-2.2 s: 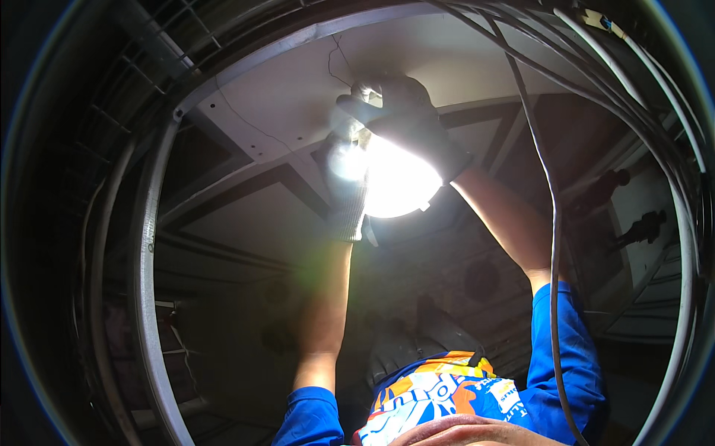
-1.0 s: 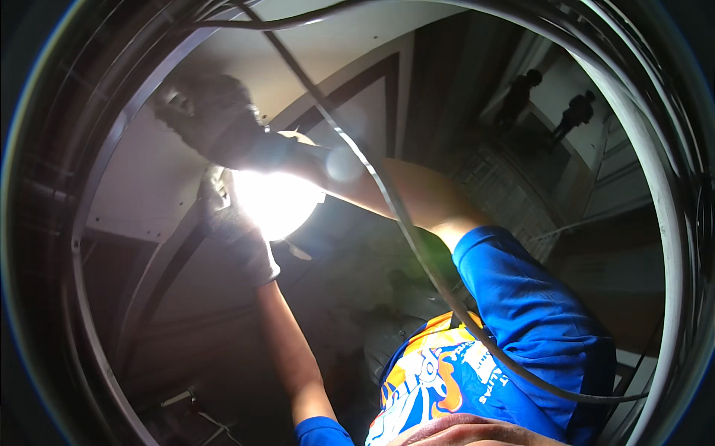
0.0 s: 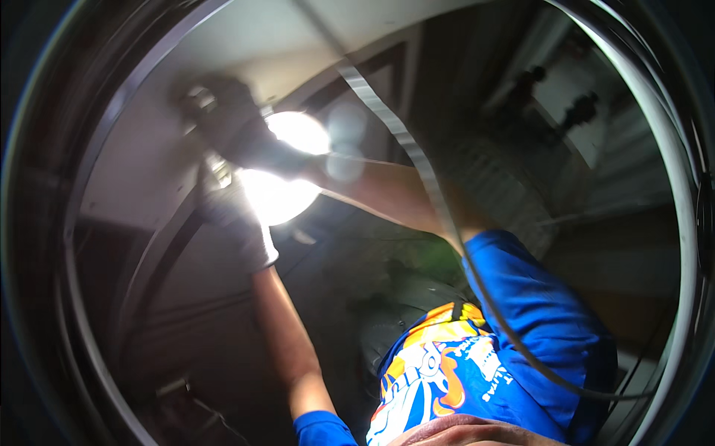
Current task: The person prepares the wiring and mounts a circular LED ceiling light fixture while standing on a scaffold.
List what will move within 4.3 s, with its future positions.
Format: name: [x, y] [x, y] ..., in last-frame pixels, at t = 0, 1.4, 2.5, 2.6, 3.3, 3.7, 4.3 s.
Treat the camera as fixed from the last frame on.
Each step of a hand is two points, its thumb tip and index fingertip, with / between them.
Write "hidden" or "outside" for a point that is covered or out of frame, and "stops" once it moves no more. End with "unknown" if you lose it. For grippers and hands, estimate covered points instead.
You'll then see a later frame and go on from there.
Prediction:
round LED ceiling light: [279, 169] [267, 178] [266, 177] [263, 184] [260, 195] [257, 186] [278, 197]
thin metal tie wire: hidden [172, 110] [173, 113] [171, 118] [200, 118] [175, 127] [175, 127]
left hand: [226, 165]/[217, 157] [218, 170]/[222, 158] [221, 160]/[223, 148] [217, 174]/[215, 160] [219, 172]/[208, 172] [207, 191]/[200, 186] [234, 258]/[228, 250]
right hand: [176, 110]/[174, 106] [198, 104]/[201, 91] [205, 107]/[201, 115] [211, 136]/[206, 133] [220, 160]/[224, 145] [288, 148]/[296, 143] [320, 187]/[328, 189]

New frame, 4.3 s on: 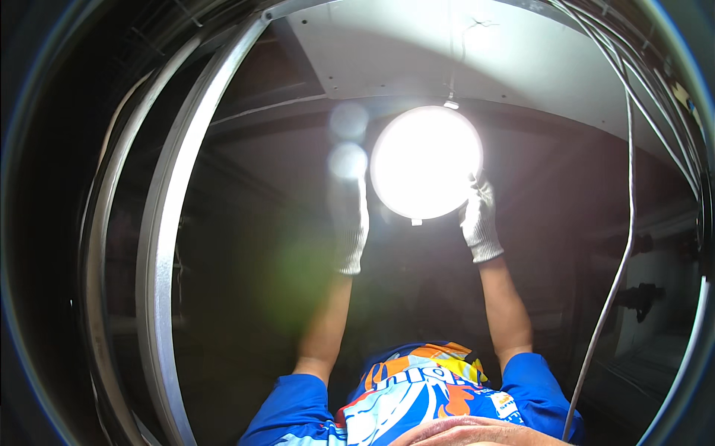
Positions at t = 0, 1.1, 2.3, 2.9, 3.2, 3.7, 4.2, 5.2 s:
round LED ceiling light: [426, 163] [438, 125] [433, 116] [441, 151] [429, 150] [438, 152] [432, 148] [435, 158]
left hand: [363, 179]/[361, 168] [389, 159]/[391, 154] [358, 106]/[361, 103] [338, 136]/[351, 108] [351, 143]/[357, 112] [357, 142]/[363, 117] [358, 147]/[368, 127] [379, 138]/[377, 120]
right hand: [464, 185]/[467, 191] [455, 181]/[448, 189] [432, 160]/[427, 161] [448, 173]/[444, 164] [448, 169]/[451, 153] [458, 159]/[456, 155] [463, 160]/[460, 152] [476, 166]/[469, 150]

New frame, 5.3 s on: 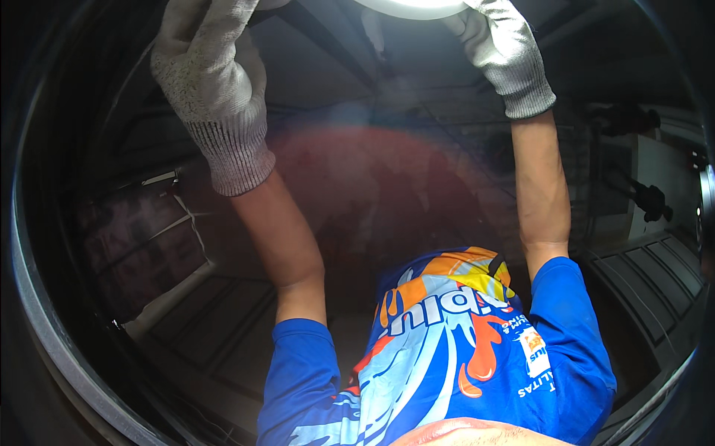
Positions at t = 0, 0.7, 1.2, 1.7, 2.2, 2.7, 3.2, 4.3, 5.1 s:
round LED ceiling light: [413, 8] outside outside outside outside outside outside outside outside
right hand: [480, 12]/outside [479, 22]/[471, 9] [470, 18]/[469, 9] [462, 18]/[474, 3] [464, 17]/[474, 4] [471, 16]/[476, 3] [467, 13]/outside [478, 15]/outside [486, 13]/outside

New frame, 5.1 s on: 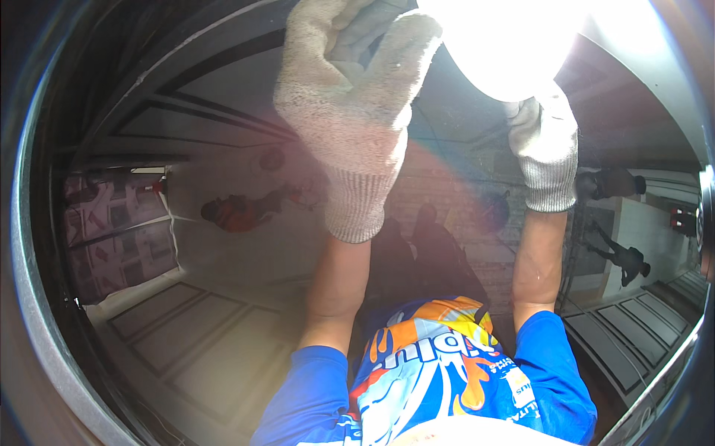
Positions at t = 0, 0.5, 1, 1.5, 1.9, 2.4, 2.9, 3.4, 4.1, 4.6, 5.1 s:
round LED ceiling light: [508, 39] [522, 49] [517, 51] [499, 18] [501, 34] [489, 7] outside [404, 6] [457, 28] [454, 42] [450, 45]
left hand: [424, 18]/outside [450, 40]/outside [418, 43]/[417, 21] [423, 61]/[407, 19] [444, 50]/[416, 14] [465, 58]/outside [430, 50]/[405, 9] [381, 14]/outside [410, 67]/[398, 54] [397, 73]/[395, 78] [406, 70]/[404, 71]
right hand: [526, 100]/[525, 87] [533, 99]/[535, 87] [524, 108]/[528, 96] [511, 91]/[516, 80] [454, 35]/[454, 14] outside outside outside unknown

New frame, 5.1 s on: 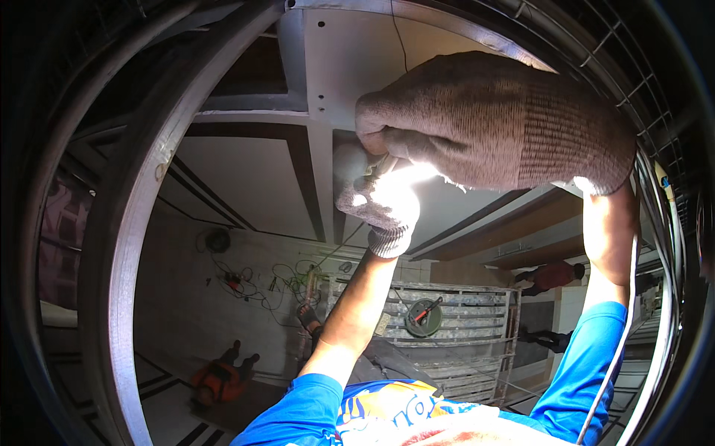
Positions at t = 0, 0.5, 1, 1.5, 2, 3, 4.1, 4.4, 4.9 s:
round LED ceiling light: [422, 169] [411, 181] [432, 151] [467, 124] [447, 109] [427, 142] [442, 126] [447, 130] [439, 140]
thin metal tie wire: [402, 47] [414, 37] [417, 44] [386, 67] [386, 67] [325, 68] [408, 44] stops
left hand: [385, 185]/[384, 186] [408, 176]/[402, 172] [408, 169]/[399, 159] [415, 163]/[404, 145] [409, 146]/[393, 118] [374, 111]/[370, 87] [367, 112]/[366, 82] [356, 119]/[353, 99] [356, 110]/[355, 99]
right hand: [409, 144]/[399, 121] [415, 159]/[390, 137] [407, 152]/[400, 120] [408, 176]/[391, 167] [393, 215]/[369, 201] [361, 67]/[363, 42] [466, 179]/[460, 170] [478, 170]/[483, 173] [472, 174]/[485, 149]

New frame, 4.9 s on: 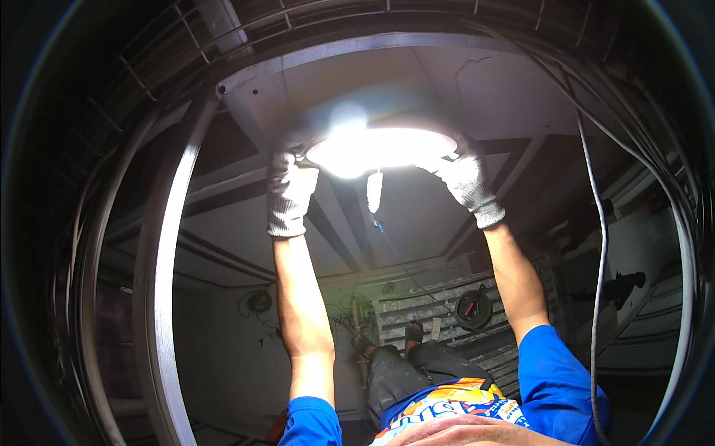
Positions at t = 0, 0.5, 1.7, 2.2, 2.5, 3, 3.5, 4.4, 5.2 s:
round LED ceiling light: [382, 147] [381, 137] [380, 129] hidden hidden hidden hidden [374, 145] [372, 131]
left hand: [301, 153]/[298, 144] [306, 152]/[307, 149] [293, 141]/[284, 125] [273, 145]/[273, 133] unknown
right hand: [428, 163]/[430, 136] [427, 160]/[430, 138] [428, 149]/[431, 129] [485, 219]/[489, 205] [492, 228]/[497, 216] [414, 318]/[414, 310] [387, 277]/[386, 267] [426, 188]/[422, 168] [433, 112]/[426, 81]

